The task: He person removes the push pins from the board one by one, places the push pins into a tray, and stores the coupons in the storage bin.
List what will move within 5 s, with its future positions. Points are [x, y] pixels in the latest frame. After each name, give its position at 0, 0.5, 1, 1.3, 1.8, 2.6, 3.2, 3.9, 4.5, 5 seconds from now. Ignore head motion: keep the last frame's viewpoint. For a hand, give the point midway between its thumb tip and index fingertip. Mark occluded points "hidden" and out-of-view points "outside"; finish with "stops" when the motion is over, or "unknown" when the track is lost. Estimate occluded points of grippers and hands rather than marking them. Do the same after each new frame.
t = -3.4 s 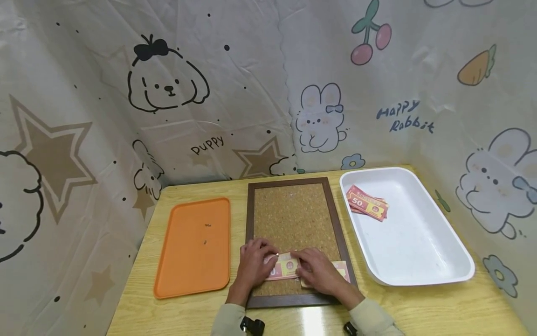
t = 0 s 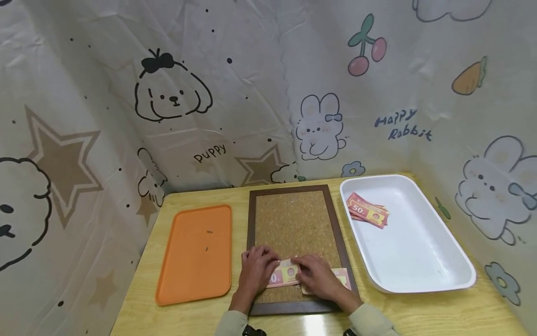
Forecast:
pink and yellow coupon: [282, 273] [282, 273] [282, 273] [282, 273] [282, 273] [282, 273] [281, 271] [285, 264] [291, 253] [295, 248]
small metal push pin: [279, 261] [279, 261] [279, 261] [279, 261] [278, 262] [277, 261] [271, 260] [262, 256] [255, 254] [250, 253]
left hand: [279, 258] [279, 258] [279, 258] [278, 258] [278, 258] [276, 257] [270, 256] [263, 253] [255, 252] [250, 251]
right hand: [293, 264] [293, 264] [293, 264] [293, 264] [293, 264] [292, 264] [293, 262] [296, 256] [304, 246] [309, 241]

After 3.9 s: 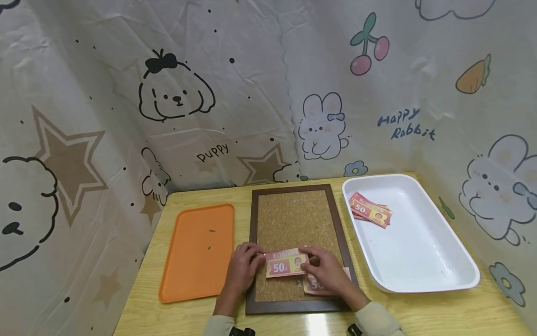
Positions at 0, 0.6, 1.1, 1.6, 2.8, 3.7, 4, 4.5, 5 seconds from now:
pink and yellow coupon: [287, 263] [293, 252] [297, 247] [306, 240] [326, 225] [339, 222] [347, 218] [355, 216] [362, 215]
small metal push pin: [264, 255] [257, 253] [252, 252] [242, 252] [222, 250] [215, 251] stops
left hand: [265, 252] [257, 251] [252, 250] [242, 248] [224, 247] [217, 248] [216, 249] stops
right hand: [298, 255] [306, 245] [311, 240] [320, 236] [340, 225] [353, 223] [360, 222] [367, 223] [373, 224]

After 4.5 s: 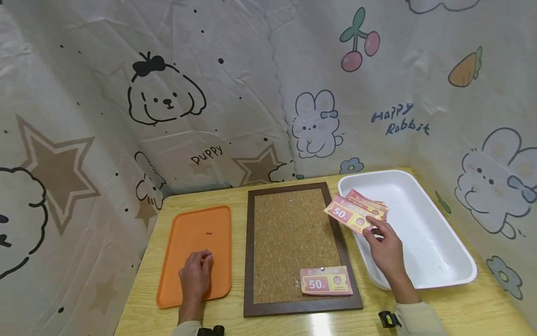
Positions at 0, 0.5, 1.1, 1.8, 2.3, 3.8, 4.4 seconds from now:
pink and yellow coupon: [350, 215] [357, 212] [366, 212] [371, 224] [377, 231] [369, 237] [369, 237]
left hand: [212, 252] [210, 253] [210, 256] [209, 257] [209, 258] [205, 246] [218, 242]
right hand: [363, 221] [369, 221] [375, 224] [382, 231] [385, 237] [379, 228] [365, 232]

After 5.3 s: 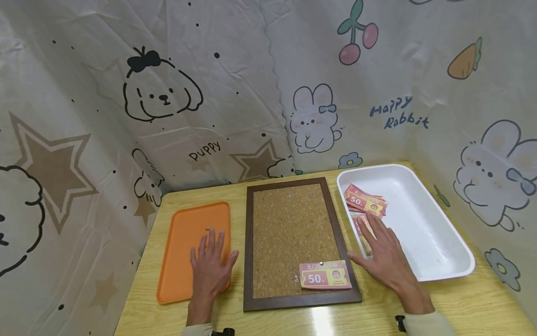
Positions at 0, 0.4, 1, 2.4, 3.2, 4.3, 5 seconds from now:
left hand: [230, 239] [239, 240] [246, 244] [270, 250] [291, 252] [318, 257] [320, 260]
right hand: [351, 234] [340, 241] [328, 251] [323, 268] [328, 271] [334, 270] [335, 270]

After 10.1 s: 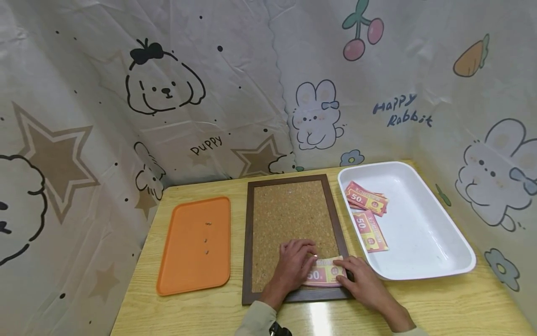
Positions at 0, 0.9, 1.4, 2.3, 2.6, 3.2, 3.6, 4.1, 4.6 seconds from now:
pink and yellow coupon: [323, 273] [320, 271] [319, 272] [318, 263] [320, 258] [328, 244] [337, 236] [347, 231] [355, 227]
small metal push pin: [315, 257] [297, 252] [287, 249] [268, 246] [259, 245] [240, 246] [231, 245] [221, 246] [214, 247]
left hand: [315, 253] [297, 249] [286, 245] [268, 243] [259, 243] [240, 243] [231, 243] [222, 244] [215, 245]
right hand: [332, 267] [330, 266] [328, 266] [327, 257] [329, 252] [340, 238] [351, 233] [361, 229] [368, 227]

